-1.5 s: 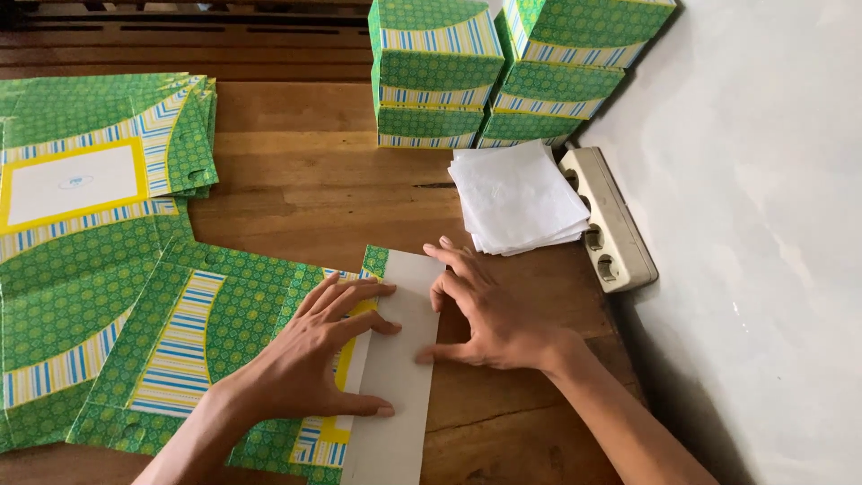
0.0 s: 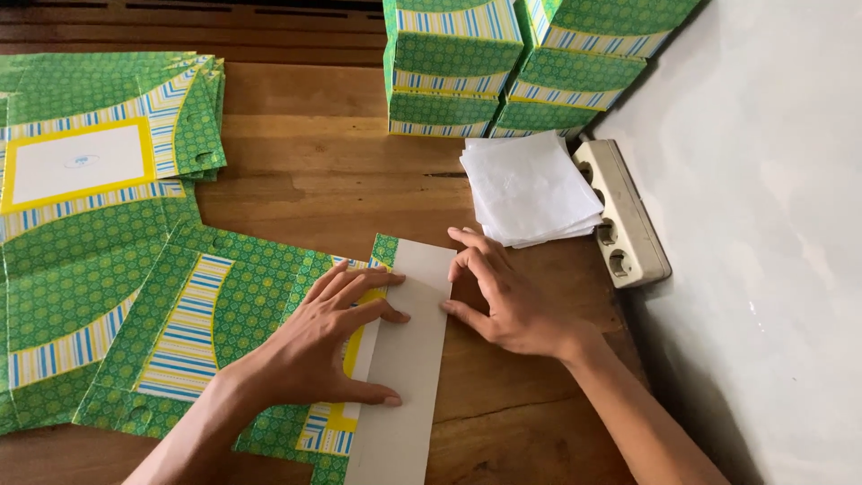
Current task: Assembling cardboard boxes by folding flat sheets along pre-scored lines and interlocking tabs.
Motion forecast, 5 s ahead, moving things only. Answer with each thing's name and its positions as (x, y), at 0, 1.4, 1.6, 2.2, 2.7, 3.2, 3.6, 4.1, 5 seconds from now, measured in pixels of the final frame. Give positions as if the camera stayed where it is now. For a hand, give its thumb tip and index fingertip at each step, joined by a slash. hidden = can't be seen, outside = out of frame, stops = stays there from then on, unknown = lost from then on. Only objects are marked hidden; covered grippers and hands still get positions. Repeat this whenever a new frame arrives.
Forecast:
green patterned cardboard box blank: (280, 356) (284, 355) (282, 358) (283, 359) (285, 360) (285, 360) (280, 370) (300, 374) (375, 473)
left hand: (401, 403)/(405, 325) (398, 406)/(399, 327) (399, 407)/(401, 328) (399, 407)/(405, 327) (400, 406)/(411, 307) (397, 409)/(402, 329) (375, 355)/(369, 236) (365, 345)/(382, 268) outside/(257, 412)
right hand: (446, 309)/(459, 286) (407, 422)/(393, 272) (427, 331)/(428, 238) (427, 363)/(421, 249) (409, 444)/(379, 292) (419, 389)/(405, 266) (427, 337)/(400, 302) (475, 382)/(447, 386) outside/(560, 474)

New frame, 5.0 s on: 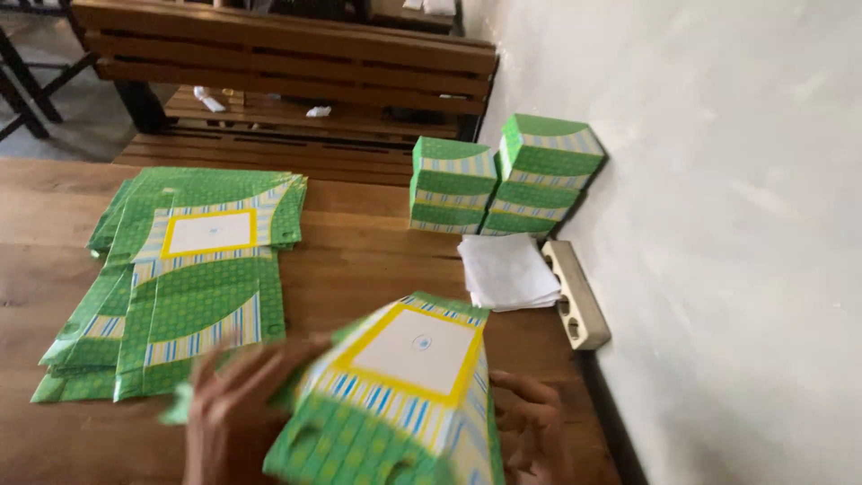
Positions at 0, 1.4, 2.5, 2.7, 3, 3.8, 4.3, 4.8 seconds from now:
green patterned cardboard box blank: (384, 393) (407, 383) (403, 394) (403, 389) stops
left hand: (332, 421)/(327, 346) (457, 432)/(432, 388) (413, 477)/(432, 427) (415, 479)/(441, 444) (424, 477)/(444, 456) (432, 471)/(445, 452) (434, 465)/(445, 448) (433, 462)/(445, 454)
right hand: (491, 451)/(501, 431) (413, 475)/(434, 430) (460, 474)/(466, 430) (461, 480)/(468, 421) (459, 467)/(473, 413) (454, 459)/(455, 425) (464, 471)/(457, 436) (454, 424)/(467, 386)

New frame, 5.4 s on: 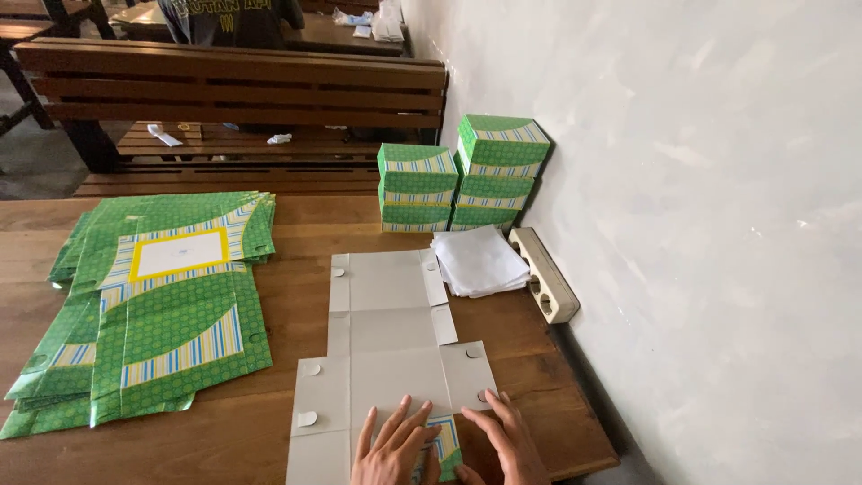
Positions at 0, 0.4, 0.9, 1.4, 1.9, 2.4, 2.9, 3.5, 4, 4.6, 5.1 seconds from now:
left hand: (432, 446)/(439, 434) (433, 445)/(440, 434) (400, 434)/(412, 428) outside/(285, 461) (376, 484)/(374, 448) outside/(379, 454) (365, 428)/(358, 398) outside/(365, 399) (361, 442)/(354, 388) (361, 441)/(357, 393) outside/(367, 401)
right hand: (460, 457)/(459, 410) (461, 445)/(458, 404) (439, 441)/(421, 406) (443, 463)/(409, 413) (401, 483)/(399, 426) outside/(389, 434) outside/(390, 433) (415, 458)/(391, 433) (429, 456)/(390, 433) stops

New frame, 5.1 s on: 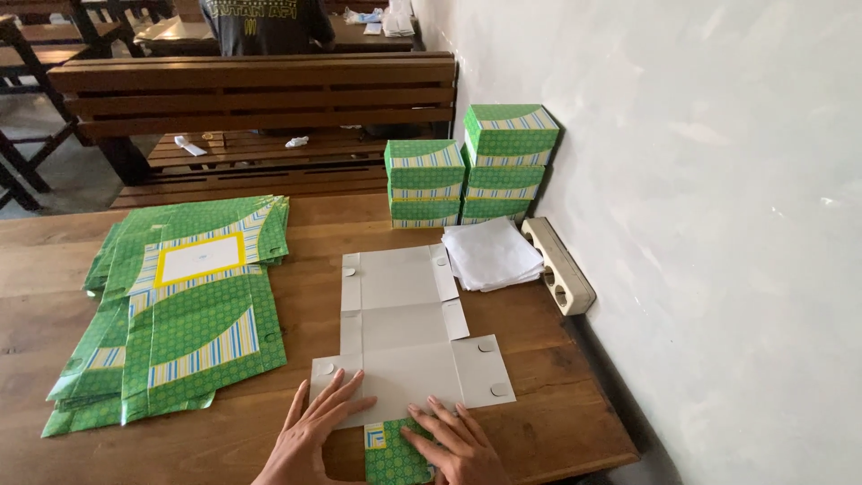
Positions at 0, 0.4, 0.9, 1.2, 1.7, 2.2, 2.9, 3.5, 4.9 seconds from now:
left hand: outside/(378, 396) (377, 472)/(379, 402) (375, 456)/(380, 405) outside/(380, 417) (327, 446)/(351, 400) (347, 427)/(321, 433) (426, 449)/(396, 407) (467, 445)/(454, 401) (469, 440)/(452, 402)
right hand: (440, 457)/(403, 428) (402, 469)/(400, 430) (449, 461)/(414, 428) (453, 463)/(425, 408) (512, 450)/(521, 427) (493, 417)/(507, 416) (463, 449)/(468, 409) (483, 423)/(462, 404) (469, 415)/(483, 367)

